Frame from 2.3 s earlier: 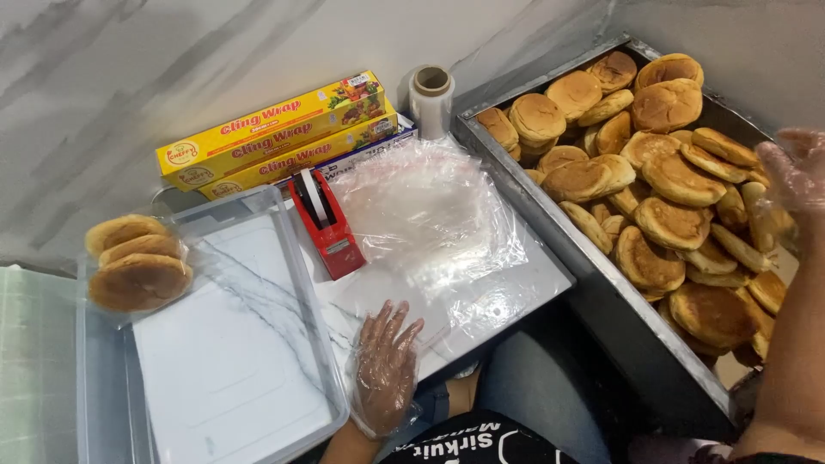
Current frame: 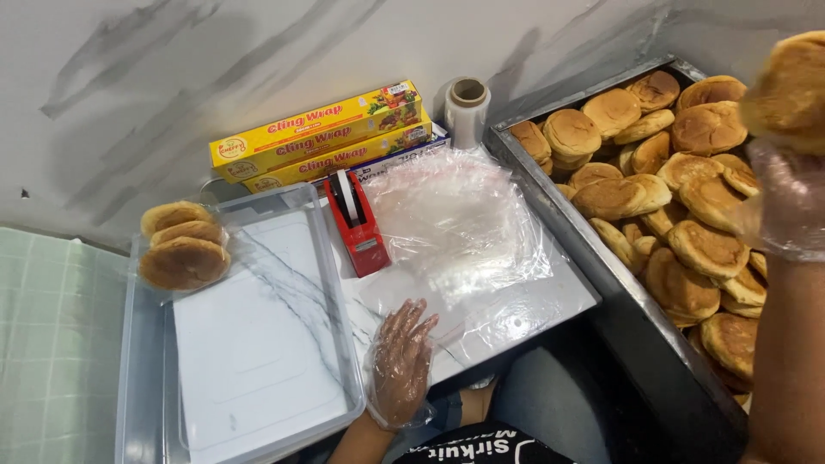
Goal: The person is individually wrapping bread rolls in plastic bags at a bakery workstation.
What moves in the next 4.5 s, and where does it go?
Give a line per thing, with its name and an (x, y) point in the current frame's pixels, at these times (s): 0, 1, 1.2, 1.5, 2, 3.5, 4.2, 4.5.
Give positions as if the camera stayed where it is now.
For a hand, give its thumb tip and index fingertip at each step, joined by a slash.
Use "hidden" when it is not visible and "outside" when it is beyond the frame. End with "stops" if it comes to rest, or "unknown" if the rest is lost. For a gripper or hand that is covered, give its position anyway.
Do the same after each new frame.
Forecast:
golden bread roll: hidden (559, 338) (537, 324) (498, 355) (489, 363) (461, 317) (482, 324) (492, 343)
clear plastic bag: (432, 316) (432, 316) (432, 316) (432, 316) (418, 323) (456, 318) (478, 318) (496, 340)
left hand: (423, 343)/(435, 317) (417, 344)/(425, 315) (415, 343)/(423, 314) (415, 341)/(421, 313) (425, 351)/(431, 322) (461, 381)/(471, 350) (429, 374)/(376, 338) (429, 347)/(414, 306)

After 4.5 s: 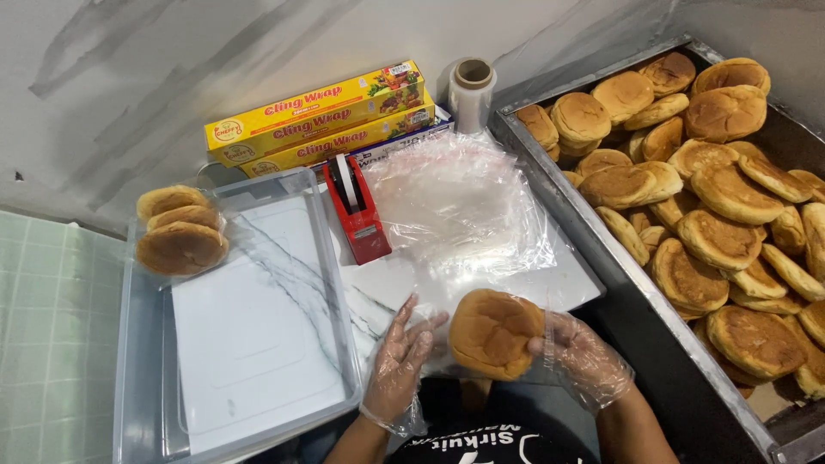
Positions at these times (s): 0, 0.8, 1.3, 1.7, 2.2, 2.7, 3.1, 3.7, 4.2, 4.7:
golden bread roll: (495, 334) (461, 329) (437, 328) (439, 322) (456, 323) (452, 319) (446, 320) (461, 308) (445, 307) (448, 321)
clear plastic bag: (500, 333) (472, 329) (449, 328) (445, 325) (454, 318) (452, 319) (446, 317) (458, 313) (451, 325) (450, 330)
left hand: (430, 337)/(415, 295) (442, 337)/(447, 311) (415, 327)/(440, 303) (420, 328)/(443, 307) (415, 332)/(410, 298) (396, 317)/(400, 312) (394, 305)/(394, 298) (419, 321)/(423, 311) (422, 370)/(434, 357) (432, 376)/(432, 369)
right hand: (528, 345)/(507, 318) (512, 335)/(505, 308) (541, 295)/(518, 278) (481, 319)/(459, 299) (495, 302)/(455, 304) (495, 290)/(472, 286) (474, 286)/(463, 285) (502, 289)/(490, 279) (508, 327)/(497, 322) (503, 349)/(493, 339)

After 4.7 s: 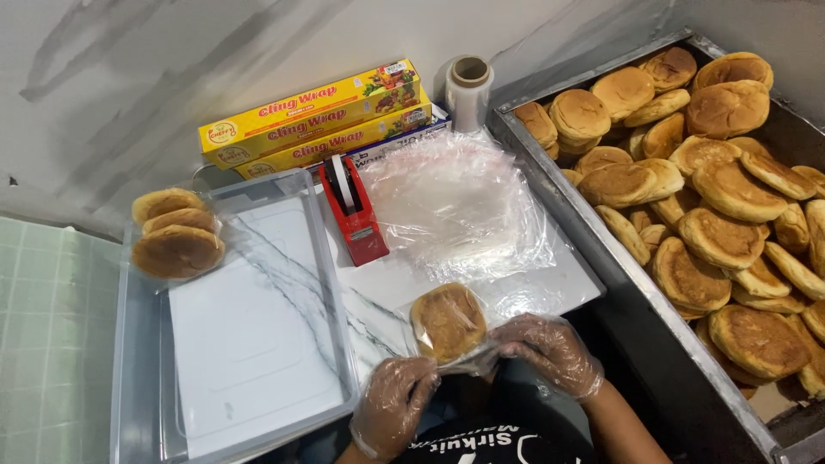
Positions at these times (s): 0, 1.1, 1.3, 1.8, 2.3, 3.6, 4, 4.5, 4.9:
golden bread roll: (447, 321) (444, 318) (444, 320) (440, 323) (444, 318) (445, 387) (275, 453) (136, 363) (184, 321)
clear plastic bag: (450, 330) (445, 322) (446, 323) (440, 325) (442, 324) (443, 382) (272, 443) (138, 360) (188, 319)
clear plastic bin: (235, 320) (235, 320) (235, 320) (235, 320) (235, 320) (235, 320) (235, 320) (235, 320) (216, 325)
left hand: (431, 377)/(432, 370) (411, 357)/(420, 345) (409, 359)/(428, 337) (415, 359)/(432, 328) (435, 376)/(402, 334) (453, 381)/(455, 353) (287, 463)/(274, 407) (158, 371)/(132, 365) (191, 340)/(181, 326)
right hand: (503, 349)/(494, 339) (476, 306)/(488, 301) (483, 307)/(487, 289) (447, 365)/(428, 314) (458, 323)/(435, 296) (476, 323)/(462, 291) (476, 299)/(472, 283) (378, 408)/(351, 386) (349, 427)/(324, 400)

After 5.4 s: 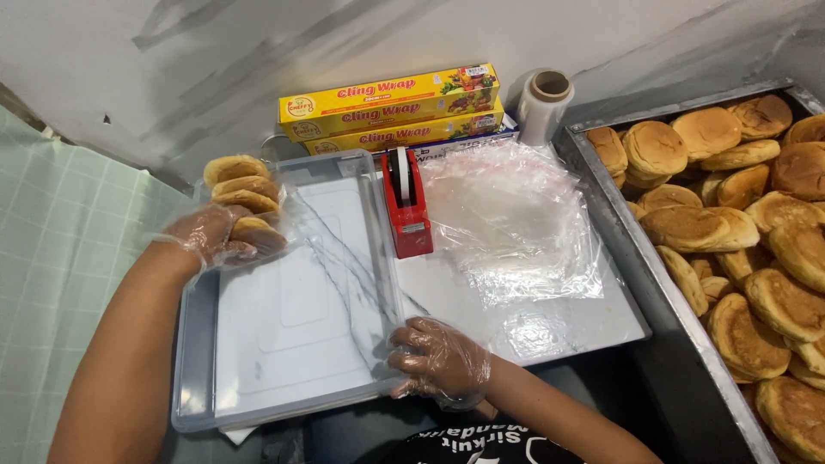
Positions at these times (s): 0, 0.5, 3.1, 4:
left hand: (252, 254)/(247, 231) (260, 237)/(238, 204) (464, 314)/(468, 288) (466, 315)/(470, 289)
right hand: (391, 395)/(388, 361) (393, 391)/(390, 356) (494, 247)/(495, 222) (500, 244)/(499, 219)

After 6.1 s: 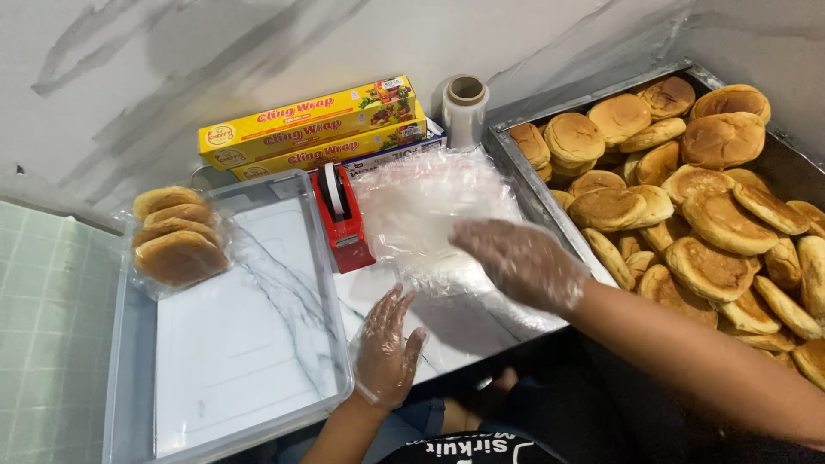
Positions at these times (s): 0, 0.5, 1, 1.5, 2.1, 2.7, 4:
clear plastic bag: (445, 258) (447, 317) (450, 321) (455, 312) (451, 317) (452, 319) (470, 329)
left hand: (416, 334)/(410, 296) (403, 326)/(402, 294) (427, 343)/(442, 325) (433, 344)/(435, 313) (420, 330)/(420, 329) (409, 326)/(408, 332) (430, 335)/(439, 327)
right hand: (480, 249)/(448, 232) (479, 373)/(458, 333) (477, 320)/(469, 278) (482, 308)/(475, 295) (485, 326)/(482, 324) (487, 303)/(467, 306) (498, 345)/(456, 281)

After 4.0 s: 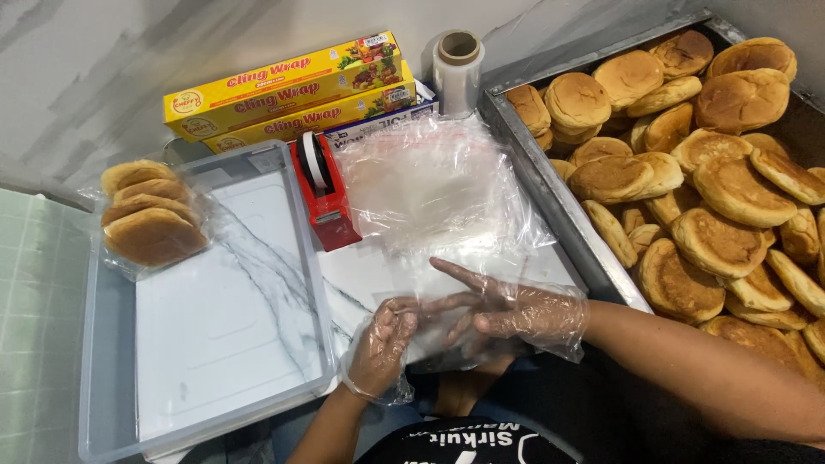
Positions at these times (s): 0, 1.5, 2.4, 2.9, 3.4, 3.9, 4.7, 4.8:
clear plastic bag: (451, 309) (448, 288) (444, 295) (450, 297) (455, 299) (455, 296) (452, 288) (453, 286)
golden bread roll: (610, 178) (610, 178) (610, 178) (610, 178) (610, 178) (597, 169) (454, 348) (457, 329)
left hand: (410, 315)/(422, 307) (440, 309)/(435, 271) (439, 322)/(422, 304) (412, 305)/(418, 277) (416, 302)/(421, 272) (416, 300)/(423, 273) (411, 301)/(418, 271) (408, 302)/(414, 271)
right hand: (476, 329)/(435, 258) (471, 382)/(441, 327) (457, 369)/(440, 320) (456, 347)/(442, 320) (589, 154)/(631, 114) (594, 187)/(601, 132) (474, 377)/(456, 349) (455, 385)/(450, 339)

